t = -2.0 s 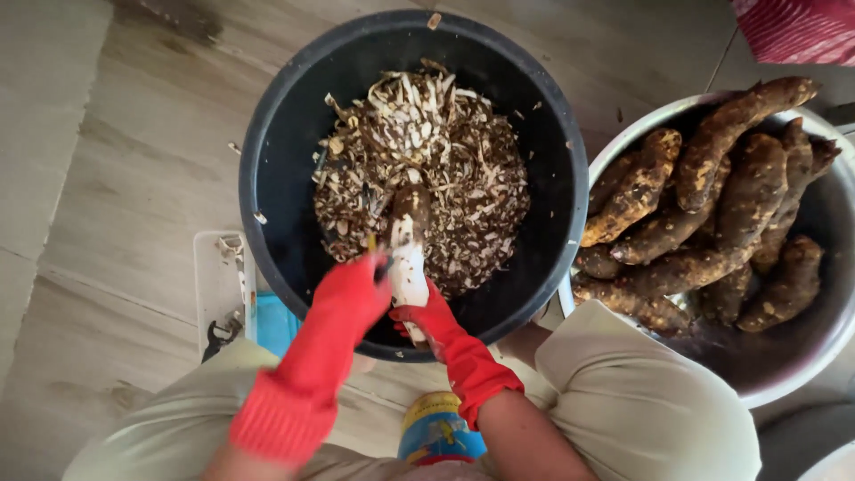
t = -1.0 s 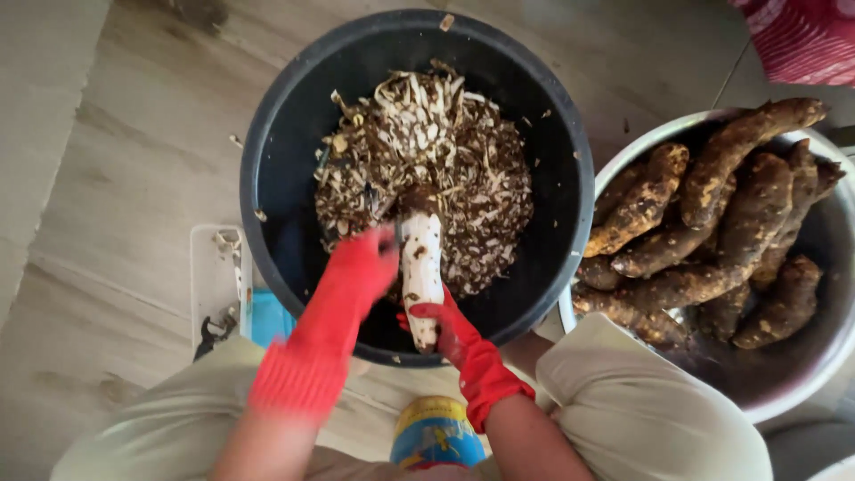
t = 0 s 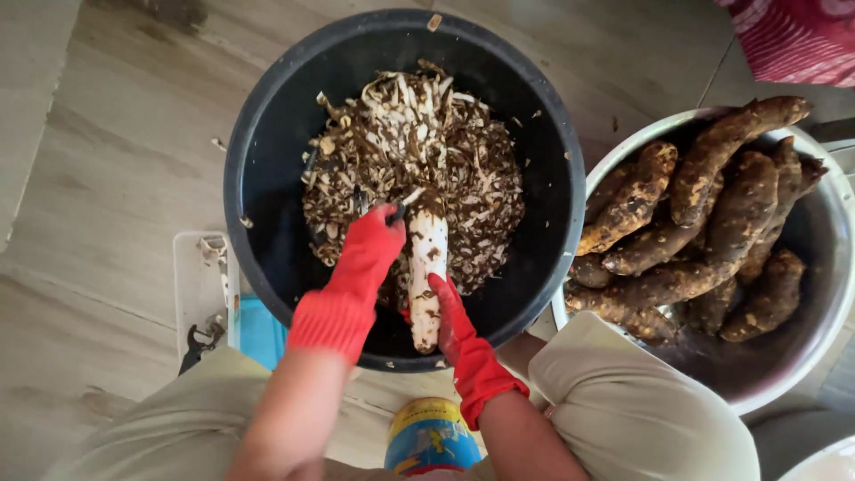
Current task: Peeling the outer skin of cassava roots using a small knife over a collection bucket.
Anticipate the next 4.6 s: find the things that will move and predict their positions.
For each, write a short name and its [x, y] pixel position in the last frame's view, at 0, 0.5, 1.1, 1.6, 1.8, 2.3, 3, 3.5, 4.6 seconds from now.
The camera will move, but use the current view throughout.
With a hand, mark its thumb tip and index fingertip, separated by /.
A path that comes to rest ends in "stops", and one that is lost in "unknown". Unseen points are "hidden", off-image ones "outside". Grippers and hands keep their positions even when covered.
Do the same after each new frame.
partly peeled white cassava root: [427, 273] [427, 270] [422, 269] [415, 267] [414, 265] [410, 267] [413, 255] [412, 269] [415, 266]
black-handled peeler: [398, 211] [405, 193] [414, 211] [406, 222] [408, 200] [417, 195] [392, 194] [394, 199] [380, 255]
left hand: [400, 220]/[397, 210] [409, 201]/[405, 193] [413, 226]/[409, 215] [403, 204]/[403, 190] [401, 210]/[405, 199] [407, 214]/[403, 201] [392, 203]/[388, 193] [394, 206]/[391, 196] [387, 258]/[383, 250]
right hand: [426, 273]/[434, 268] [425, 270]/[432, 265] [416, 275]/[434, 266] [409, 274]/[430, 264] [398, 275]/[427, 263] [384, 296]/[403, 268] [397, 289]/[435, 255] [394, 299]/[415, 264] [392, 312]/[424, 273]

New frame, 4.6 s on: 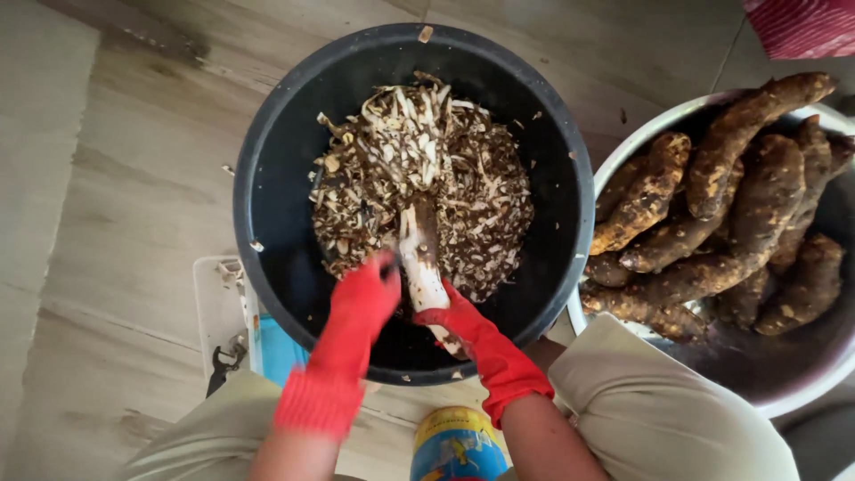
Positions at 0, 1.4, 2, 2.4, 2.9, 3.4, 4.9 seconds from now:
black-handled peeler: [389, 266] [401, 297] [401, 283] [402, 258] [407, 215] [398, 206] [411, 249]
left hand: [395, 269]/[392, 260] [399, 314]/[395, 290] [406, 292]/[402, 280] [401, 266]/[398, 258] [412, 227]/[404, 213] [400, 212]/[394, 204] [410, 256]/[407, 251]
right hand: [404, 322]/[435, 280] [397, 311]/[425, 280] [398, 311]/[431, 277] [417, 290]/[411, 305] [408, 292]/[419, 288] [406, 297]/[435, 277] [430, 277]/[458, 278]

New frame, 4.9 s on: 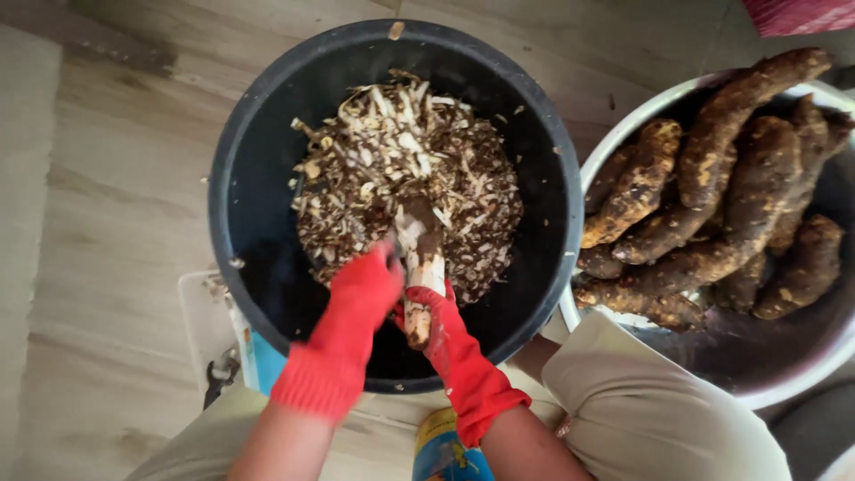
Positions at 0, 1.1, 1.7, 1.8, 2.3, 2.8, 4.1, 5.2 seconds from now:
black-handled peeler: [397, 250] [403, 216] [414, 263] [401, 226] [402, 223] [393, 218] [398, 232] [408, 259]
left hand: [395, 258]/[393, 252] [402, 224]/[397, 222] [416, 276]/[411, 265] [401, 233]/[396, 227] [402, 233]/[398, 225] [393, 225]/[388, 219] [396, 241]/[396, 229] [413, 265]/[409, 254]
right hand: [419, 276]/[448, 276] [403, 290]/[430, 271] [413, 284]/[450, 259] [405, 286]/[449, 261] [403, 291]/[447, 263] [401, 299]/[446, 265] [411, 280]/[433, 260] [406, 300]/[443, 263]

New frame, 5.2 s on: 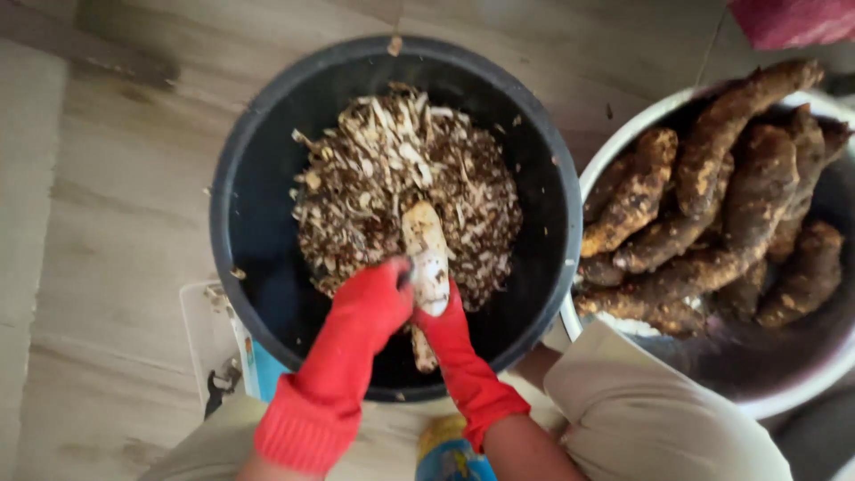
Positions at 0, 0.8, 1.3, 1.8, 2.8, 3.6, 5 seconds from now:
black-handled peeler: [406, 273] [403, 216] [398, 232] [404, 235] [407, 242] [406, 231] [368, 240]
left hand: [410, 278]/[408, 267] [406, 221]/[402, 212] [400, 237]/[398, 230] [407, 238]/[403, 230] [414, 241]/[410, 235] [423, 259]/[412, 247] [376, 245]/[373, 238]
right hand: [404, 313]/[442, 276] [414, 303]/[448, 275] [409, 302]/[444, 277] [421, 296]/[440, 282] [430, 286]/[433, 284] [406, 301]/[450, 267] [422, 323]/[425, 284]

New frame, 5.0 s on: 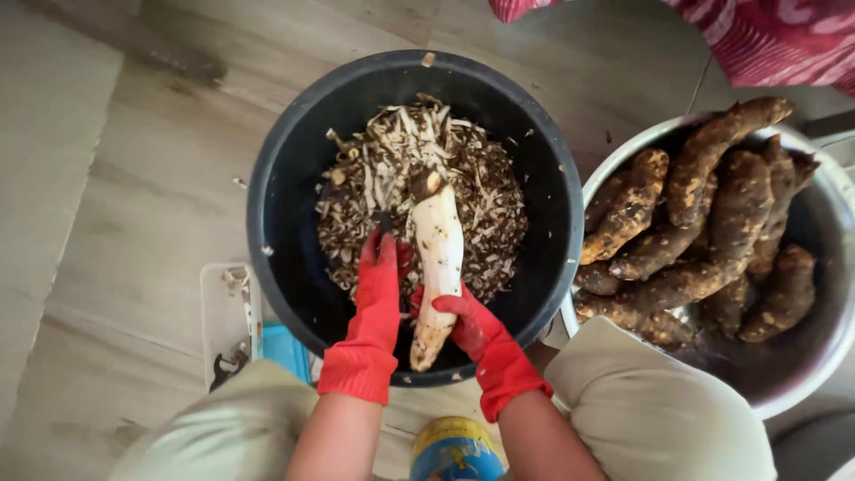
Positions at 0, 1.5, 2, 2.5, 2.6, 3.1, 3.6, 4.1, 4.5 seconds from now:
partly peeled white cassava root: [440, 267] [454, 283] [458, 275] [471, 286] [468, 299] [425, 411] [469, 381] [546, 186] [525, 233]
black-handled peeler: [383, 230] [430, 295] stops
small yellow-handled knife: hidden [374, 268] [376, 268] [410, 322] [427, 326] [373, 402] [368, 347] [358, 324] [410, 299]
left hand: [390, 235]/[386, 231] [402, 282]/[389, 274] [392, 282]/[366, 271] [414, 289]/[421, 297] [434, 297]/[434, 308] [440, 399]/[444, 403] [411, 439]/[410, 232] [329, 357]/[311, 221] [496, 366]/[369, 223]
right hand: [430, 304]/[433, 272] [423, 297]/[466, 257] [427, 295]/[467, 254] [442, 297]/[481, 258] [438, 312]/[478, 276] outside/[412, 421] [495, 379]/[407, 328] [579, 185]/[473, 162] [475, 332]/[553, 229]

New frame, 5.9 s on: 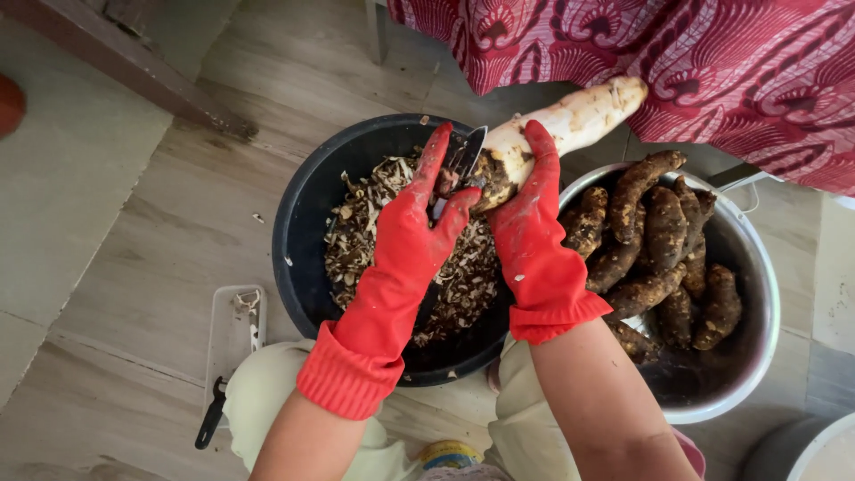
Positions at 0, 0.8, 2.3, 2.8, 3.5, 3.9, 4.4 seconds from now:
partly peeled white cassava root: [550, 131] [520, 114] [488, 129] [506, 125] [506, 120] [540, 117] [552, 106]
small yellow-handled knife: [457, 171] [386, 180] [466, 202] [463, 239] [461, 231] [489, 253] [480, 220]
left hand: [473, 187]/[439, 125] [395, 203]/[380, 155] [448, 228]/[440, 201] [466, 257]/[474, 231] [464, 249]/[455, 224] [460, 275]/[468, 237] [476, 254]/[467, 223]
right hand: [521, 102]/[512, 130] [549, 112]/[488, 107] [528, 127]/[463, 126] [542, 123]/[474, 117] [532, 125]/[477, 117] [579, 122]/[511, 96] [579, 122]/[522, 90]

